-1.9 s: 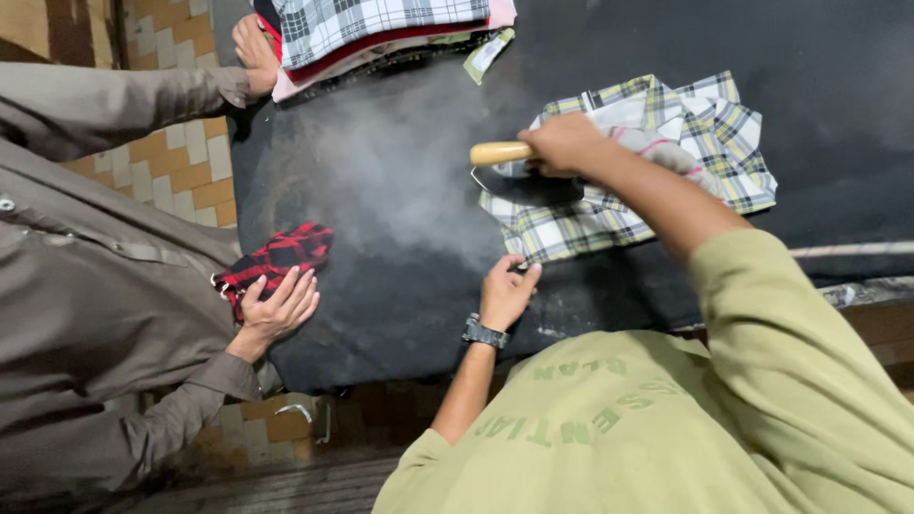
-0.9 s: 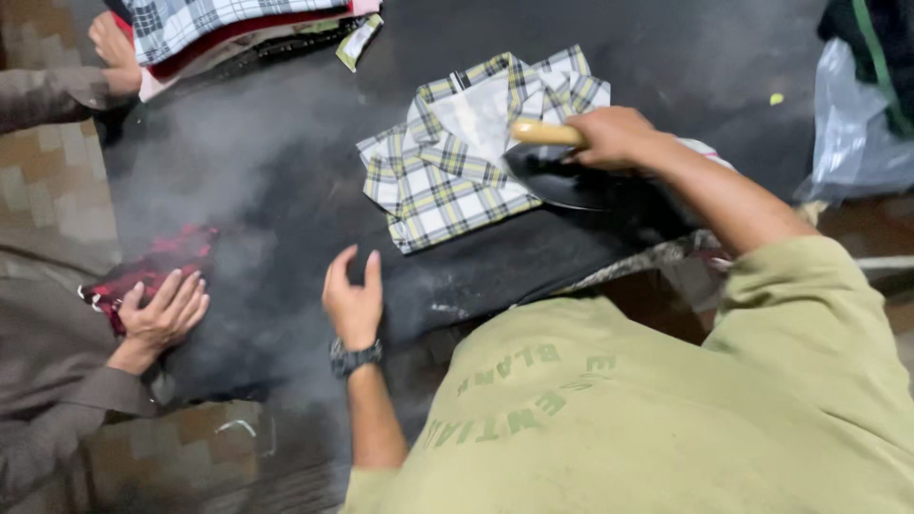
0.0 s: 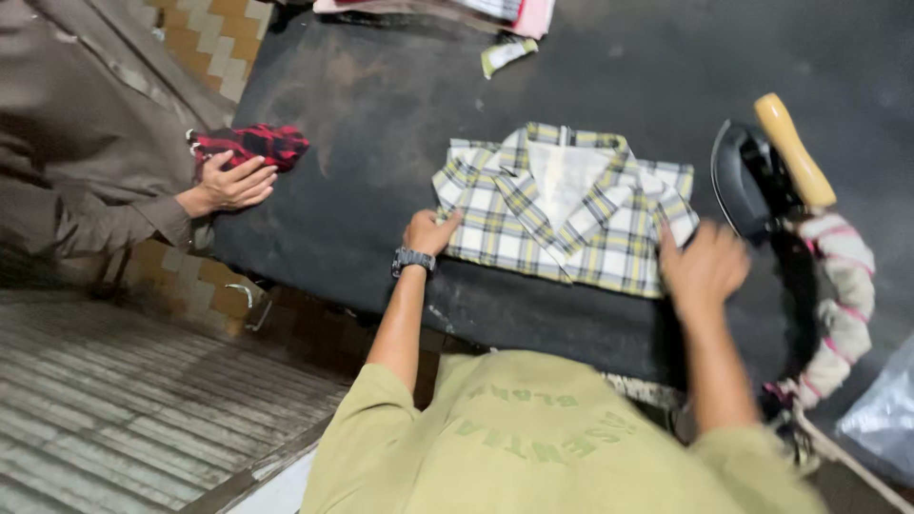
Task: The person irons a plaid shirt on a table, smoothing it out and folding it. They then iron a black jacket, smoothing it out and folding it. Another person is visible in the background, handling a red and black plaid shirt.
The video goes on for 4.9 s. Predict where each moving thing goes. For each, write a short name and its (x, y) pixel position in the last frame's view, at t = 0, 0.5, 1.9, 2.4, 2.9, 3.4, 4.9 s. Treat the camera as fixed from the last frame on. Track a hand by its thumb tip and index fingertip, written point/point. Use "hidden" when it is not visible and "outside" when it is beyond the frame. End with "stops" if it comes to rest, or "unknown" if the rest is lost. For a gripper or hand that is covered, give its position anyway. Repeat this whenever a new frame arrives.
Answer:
yellow and white plaid shirt: (564, 211) (576, 216) outside stops
black zip jacket: outside outside outside outside outside hidden (521, 189)
left hand: (460, 215)/(440, 227) (469, 209)/(456, 213) (454, 70)/(426, 35) (509, 227)/(490, 196) (498, 220)/(477, 203) (496, 208)/(478, 196) (487, 190)/(481, 179)
right hand: (672, 232)/(710, 224) (658, 230)/(671, 216) (473, 282)/(472, 268) (804, 285)/(820, 286) outside unknown

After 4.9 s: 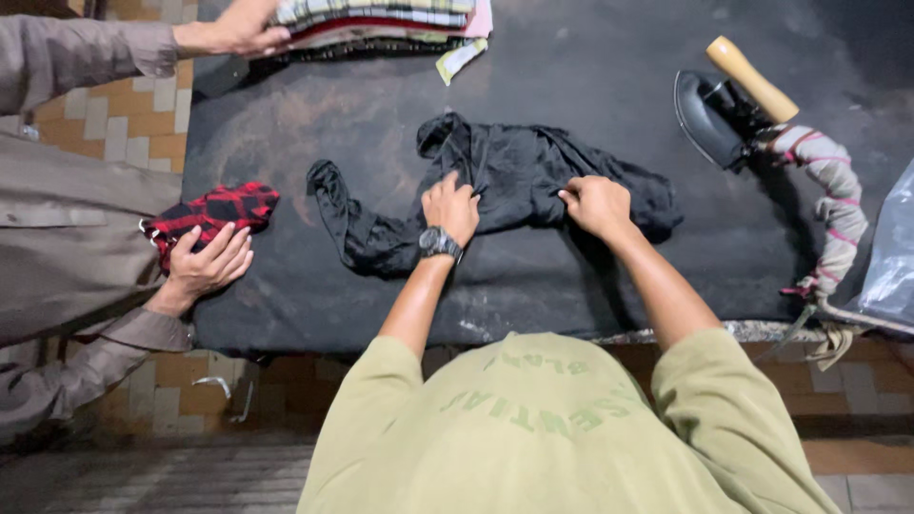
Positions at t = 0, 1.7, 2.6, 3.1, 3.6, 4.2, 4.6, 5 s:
black zip jacket: (507, 183) (677, 228) (554, 176) (506, 186) (500, 174) (511, 158) (586, 288) (550, 220)
left hand: (477, 192)/(467, 184) (454, 233)/(464, 213) unknown
right hand: (566, 189)/(573, 181) (904, 134)/(876, 136) (754, 50)/(768, 42) (676, 276)/(676, 257) (691, 231)/(696, 238) (658, 199)/(653, 188) unknown

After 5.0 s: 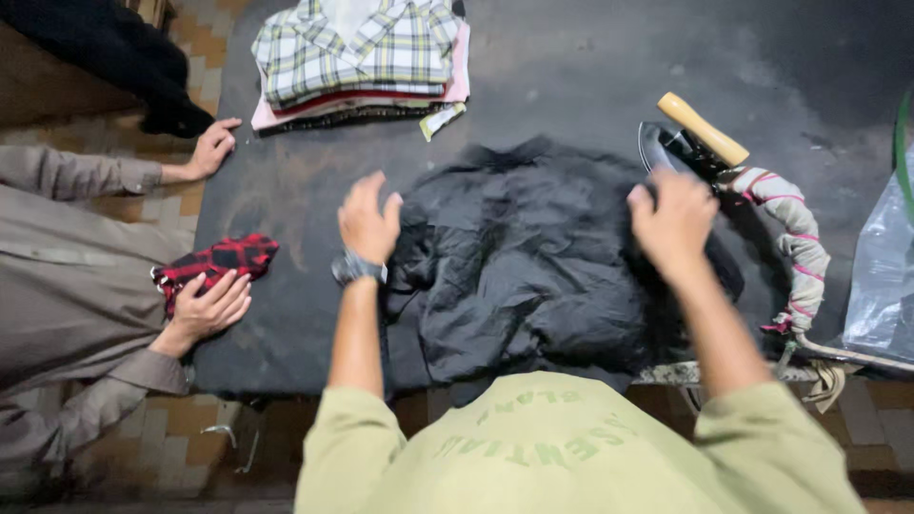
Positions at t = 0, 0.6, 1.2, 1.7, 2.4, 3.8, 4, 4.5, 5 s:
black zip jacket: (528, 264) (538, 272) (530, 304) (523, 293) stops
left hand: (396, 201)/(380, 182) (436, 355)/(432, 352) (449, 416)/(435, 409) (456, 280)/(447, 277) (469, 198)/(462, 201) (440, 271)/(465, 274) (495, 273)/(477, 270) (423, 276)/(423, 271) (442, 215)/(435, 230)
right hand: (639, 198)/(654, 183) (646, 332)/(643, 343) (651, 401)/(676, 393) (585, 245)/(601, 235) (549, 177)/(558, 179) (608, 305)/(595, 296) (625, 243)/(614, 231) (615, 218)/(623, 208) (623, 221)/(623, 207)

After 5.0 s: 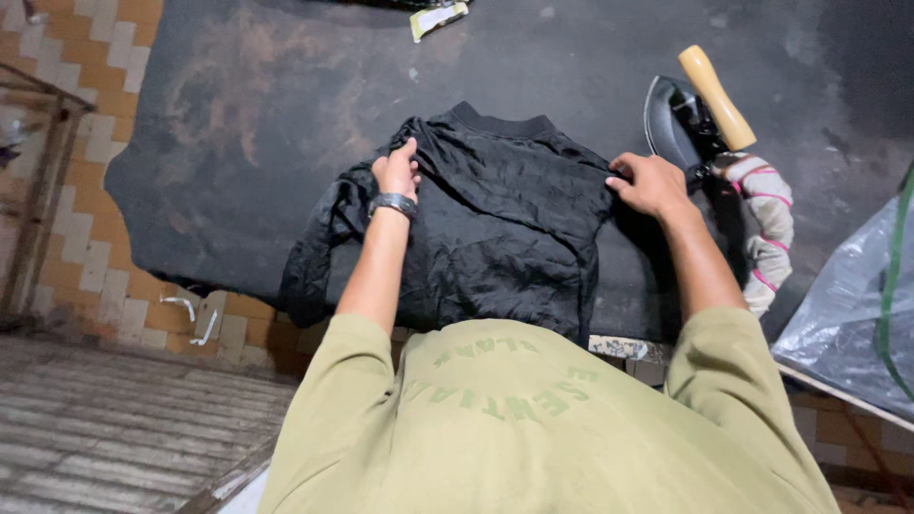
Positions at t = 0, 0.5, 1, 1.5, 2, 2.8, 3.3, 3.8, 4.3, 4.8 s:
left hand: (417, 132)/(407, 147) (366, 160)/(369, 154) (371, 167)/(363, 157) (483, 236)/(483, 203) (478, 214)/(476, 183) (482, 222)/(481, 187) (481, 213)/(478, 175) (480, 211)/(475, 174) (493, 186)/(490, 187) (480, 178)/(481, 168)
right hand: (605, 183)/(611, 168) (601, 177)/(606, 164) (560, 259)/(559, 231) (517, 210)/(528, 204) (500, 216)/(498, 215) (503, 217)/(511, 213) (499, 214)/(516, 209) (500, 206)/(499, 202) (481, 220)/(477, 207) (479, 199)/(489, 204)

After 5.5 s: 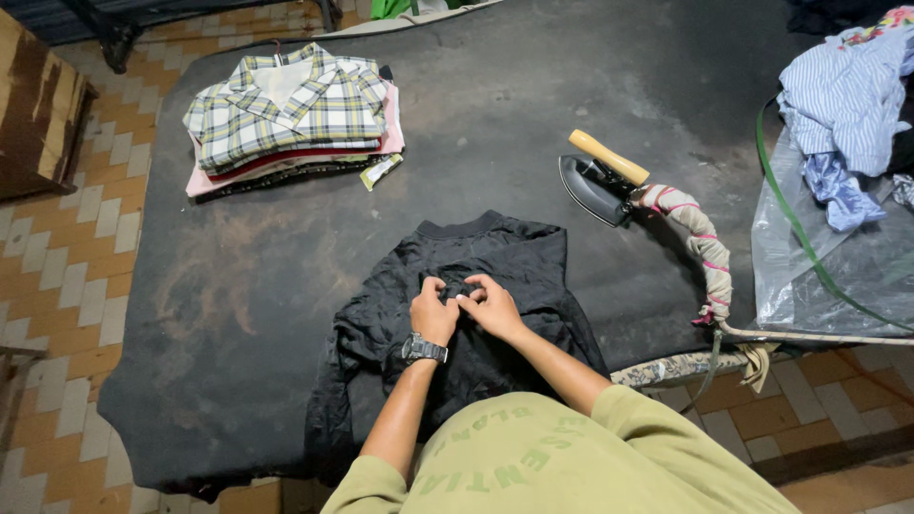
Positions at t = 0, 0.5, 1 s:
left hand: (453, 294)/(441, 283) (453, 292)/(438, 289) (460, 287)/(460, 289)

